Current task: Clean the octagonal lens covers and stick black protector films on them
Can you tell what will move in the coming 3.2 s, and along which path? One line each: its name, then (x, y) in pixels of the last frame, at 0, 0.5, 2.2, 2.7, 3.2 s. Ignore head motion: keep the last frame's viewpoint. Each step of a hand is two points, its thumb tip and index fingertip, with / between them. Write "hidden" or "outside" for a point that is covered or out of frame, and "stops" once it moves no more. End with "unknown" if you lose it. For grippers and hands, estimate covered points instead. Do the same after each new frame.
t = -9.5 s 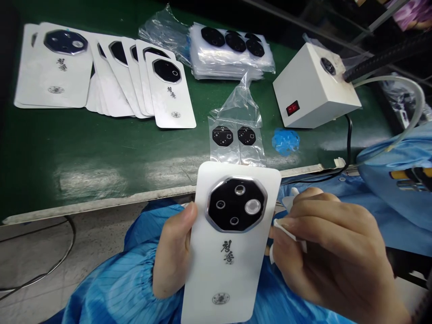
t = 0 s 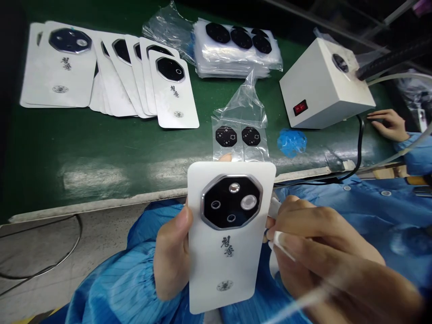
white phone back cover with octagonal lens: (227, 238) hidden hidden hidden (222, 224)
small white cleaning wipe: (279, 245) (245, 218) (253, 224) (252, 224) (260, 221)
right hand: (277, 236)/(277, 256) (252, 222)/(244, 227) (242, 209)/(232, 213) (238, 206)/(232, 217) (249, 205)/(240, 212)

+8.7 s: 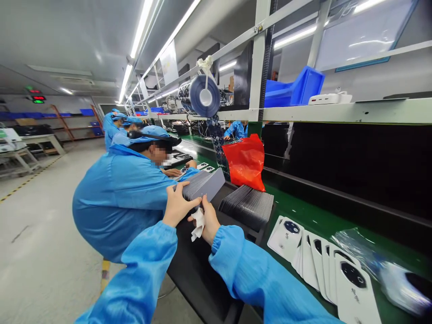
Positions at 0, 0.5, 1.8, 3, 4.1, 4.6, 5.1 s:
small white cleaning wipe: (198, 224) outside hidden hidden hidden hidden hidden
stack of dark grey panels: (205, 184) outside hidden hidden hidden hidden hidden
left hand: (197, 195)/(188, 183) outside unknown
right hand: (204, 191)/(196, 200) outside unknown

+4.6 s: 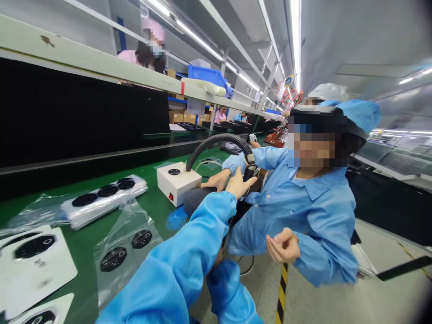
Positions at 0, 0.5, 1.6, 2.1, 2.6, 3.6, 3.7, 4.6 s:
white phone back cover with octagonal lens: (42, 318) (42, 318) (42, 318) (42, 318) (42, 318) (42, 318) (42, 318) outside
small white cleaning wipe: hidden hidden hidden hidden (204, 264) (234, 246) (245, 233) (240, 236)
black flexible hose with air nozzle: (234, 140) (209, 123) hidden (214, 137) (225, 132) (224, 140) stops
left hand: (252, 177)/(247, 170) (230, 157)/(232, 162) unknown

